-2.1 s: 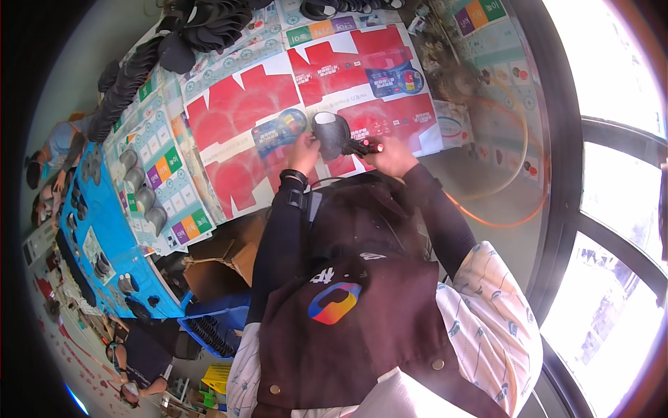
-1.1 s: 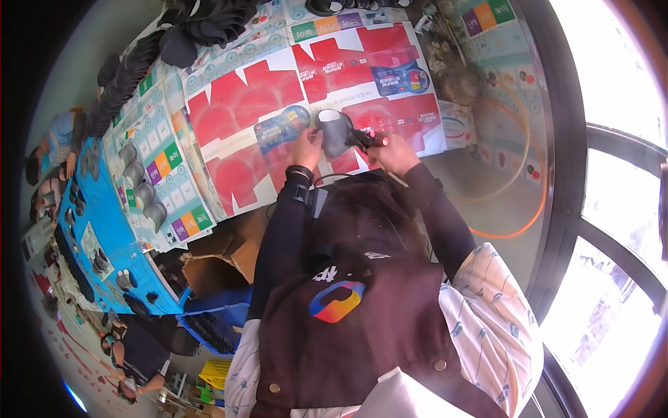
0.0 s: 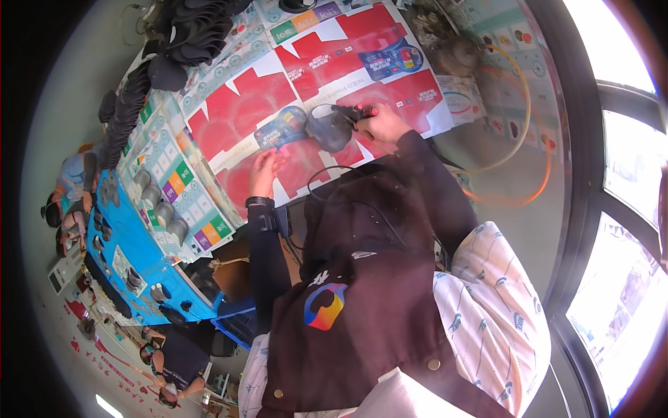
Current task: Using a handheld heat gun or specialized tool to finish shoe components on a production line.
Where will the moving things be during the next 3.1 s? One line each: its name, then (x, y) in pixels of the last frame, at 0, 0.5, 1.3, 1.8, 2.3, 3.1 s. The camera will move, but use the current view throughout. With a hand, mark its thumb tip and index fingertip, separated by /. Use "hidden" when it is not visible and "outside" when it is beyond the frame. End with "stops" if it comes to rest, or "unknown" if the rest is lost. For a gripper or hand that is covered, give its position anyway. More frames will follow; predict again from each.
black spray gun with hoses: (353, 113) (360, 130) (395, 103) (377, 91) (357, 95) (383, 106)
dark shoe piece with white patch: (329, 129) (329, 129) (320, 124) (201, 214) (197, 245) (189, 254)
left hand: (271, 149)/(274, 147) (290, 140)/(292, 139) (331, 125)/(327, 129) (208, 221)/(204, 215) (204, 260)/(205, 262) (171, 104)/(152, 109)
right hand: (360, 123)/(364, 127) (367, 137)/(372, 139) (399, 114)/(394, 107) (394, 102)/(383, 93) (364, 106)/(357, 101) (387, 120)/(382, 109)

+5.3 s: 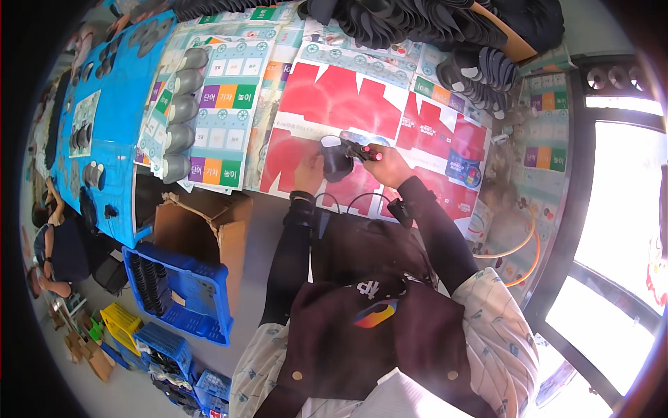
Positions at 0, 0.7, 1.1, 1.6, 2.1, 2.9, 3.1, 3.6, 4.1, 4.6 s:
black spray gun with hoses: (360, 152) (362, 147) (367, 148) (360, 164) (363, 171) (361, 151) (366, 142) (359, 146) (355, 155) (355, 164)
left hand: (319, 154)/(316, 151) (323, 155)/(319, 150) (324, 154)/(320, 149) (322, 156)/(320, 151) (322, 157)/(320, 153) (319, 157)/(311, 153) (311, 161)/(306, 156) (254, 176)/(256, 173) (288, 163)/(288, 162) (301, 153)/(300, 154)
right hand: (366, 158)/(365, 152) (367, 156)/(368, 150) (372, 158)/(375, 153) (367, 168)/(366, 161) (366, 175)/(368, 172) (363, 163)/(362, 167) (367, 152)/(367, 160) (363, 158)/(366, 167) (362, 166)/(362, 169) (361, 171)/(354, 166)

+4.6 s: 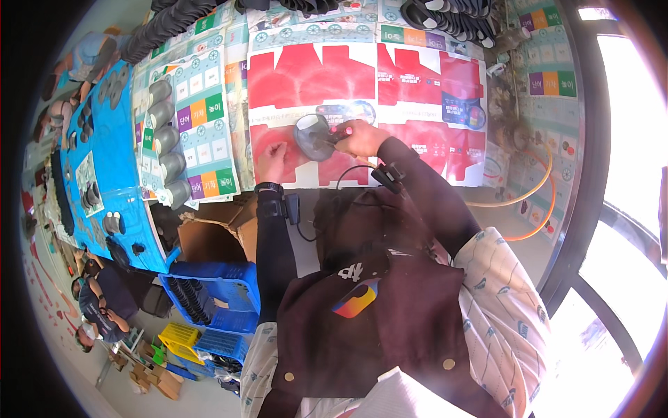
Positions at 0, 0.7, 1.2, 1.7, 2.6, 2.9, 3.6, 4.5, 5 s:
black spray gun with hoses: (336, 136) (407, 111) (435, 116) (440, 122) (451, 133) (465, 141) (467, 153) (450, 160) (452, 153)
dark shoe piece with white patch: (313, 137) (314, 140) (201, 72) (195, 64) stops
dark shoe piece with white patch: hidden hidden hidden hidden (288, 32) (280, 144) (309, 152) (418, 146) (422, 148)
left hand: (285, 139)/(286, 139) (307, 138)/(305, 140) (198, 86)/(199, 84) (223, 53)/(220, 52) (287, 48)/(280, 36) (299, 145)/(293, 135) (296, 150)/(287, 148) (400, 140)/(392, 134) (403, 141)/(398, 135)
right hand: (343, 143)/(337, 138) (410, 125)/(404, 118) (439, 129)/(433, 119) (440, 135)/(437, 124) (449, 147)/(447, 133) (463, 155)/(459, 139) (464, 166)/(460, 153) (455, 169)/(454, 161) (456, 162)/(457, 154)

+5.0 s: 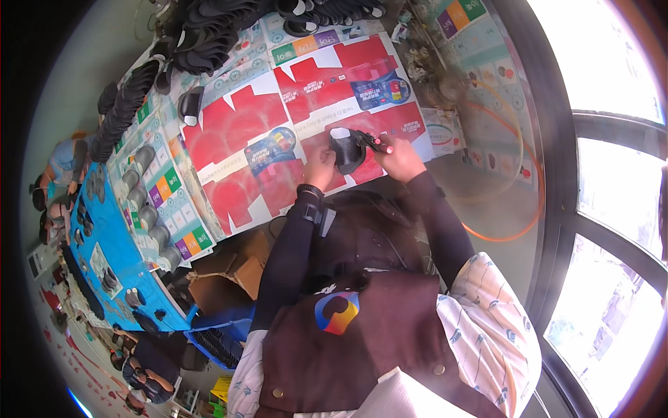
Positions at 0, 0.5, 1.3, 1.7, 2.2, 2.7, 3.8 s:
black spray gun with hoses: (371, 142) (382, 148) (372, 155) (370, 167) (376, 161) (362, 141) (365, 160)
dark shoe piece with white patch: (347, 149) (351, 149) (345, 151) (347, 150) (350, 149) (149, 182) (149, 182)
left hand: (332, 150)/(328, 146) (336, 149)/(333, 146) (329, 151)/(327, 148) (332, 151)/(329, 147) (338, 150)/(331, 146) (316, 157)/(312, 153) (317, 148)/(315, 151)
right hand: (377, 148)/(378, 140) (387, 155)/(387, 149) (378, 163)/(378, 156) (378, 173)/(377, 166) (385, 166)/(385, 162) (366, 151)/(369, 157) (370, 167)/(372, 164)

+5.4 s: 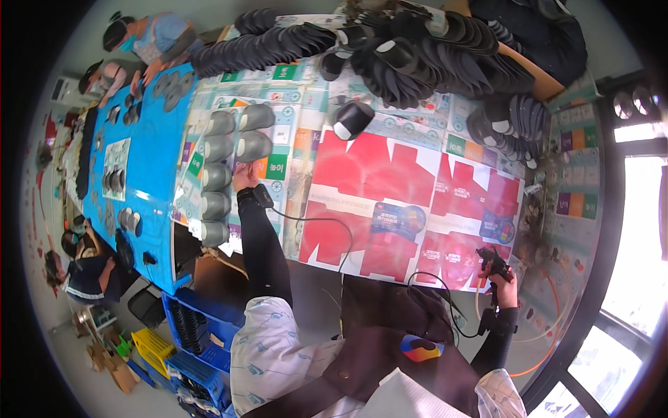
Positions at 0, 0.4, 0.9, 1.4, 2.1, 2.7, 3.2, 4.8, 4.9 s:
black spray gun with hoses: (494, 264) (496, 277) (504, 289) (494, 293) (489, 275) (494, 273) (483, 285) (489, 266) (486, 265)
dark shoe piece with white patch: (353, 119) (374, 126) (449, 249) (460, 254) (469, 262) (469, 261) (465, 260) (472, 264) (475, 266)
left hand: (247, 158)/(249, 156) (367, 121)/(351, 105) (454, 249)/(452, 247) (450, 252)/(445, 240) (456, 253)/(453, 244) (453, 253)/(451, 242) (445, 251)/(445, 241) (446, 250)/(440, 238) (439, 251)/(433, 239)
right hand: (493, 274)/(489, 264) (494, 287)/(491, 277) (501, 300)/(501, 291) (494, 304)/(495, 296) (490, 280)/(491, 274) (494, 283)/(494, 276) (483, 291)/(484, 284) (486, 275)/(484, 273) (486, 274)/(484, 275)

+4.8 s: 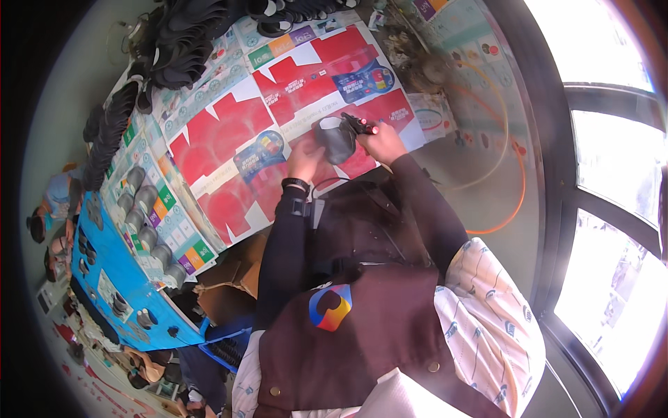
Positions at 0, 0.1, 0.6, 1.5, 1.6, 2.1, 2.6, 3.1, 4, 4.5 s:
black spray gun with hoses: (359, 125) (356, 127) (361, 131) (401, 125) (406, 125) (404, 118) (371, 109) (378, 119) (431, 132) (413, 134)
dark shoe piece with white patch: (335, 139) (338, 139) (338, 139) (335, 138) (339, 135) (190, 178) (159, 210) stops
dark shoe piece with white patch: (144, 101) (144, 101) (144, 101) (144, 101) (144, 101) (144, 101) (144, 101) (158, 89) (337, 122) (351, 144)
left hand: (320, 144)/(310, 139) (312, 151)/(304, 145) (275, 155)/(274, 151) (323, 138)/(319, 140) (327, 137)/(323, 139) (196, 195)/(189, 192) (175, 222)/(170, 224) (175, 80)/(172, 79) (335, 123)/(324, 117) (333, 138)/(325, 133)
right hand: (362, 136)/(363, 136) (362, 135)/(365, 137) (364, 141)/(364, 139) (401, 134)/(397, 129) (405, 136)/(401, 130) (411, 129)/(403, 120) (377, 121)/(368, 114) (382, 129)/(373, 120) (436, 143)/(430, 138) (421, 146)/(422, 142)

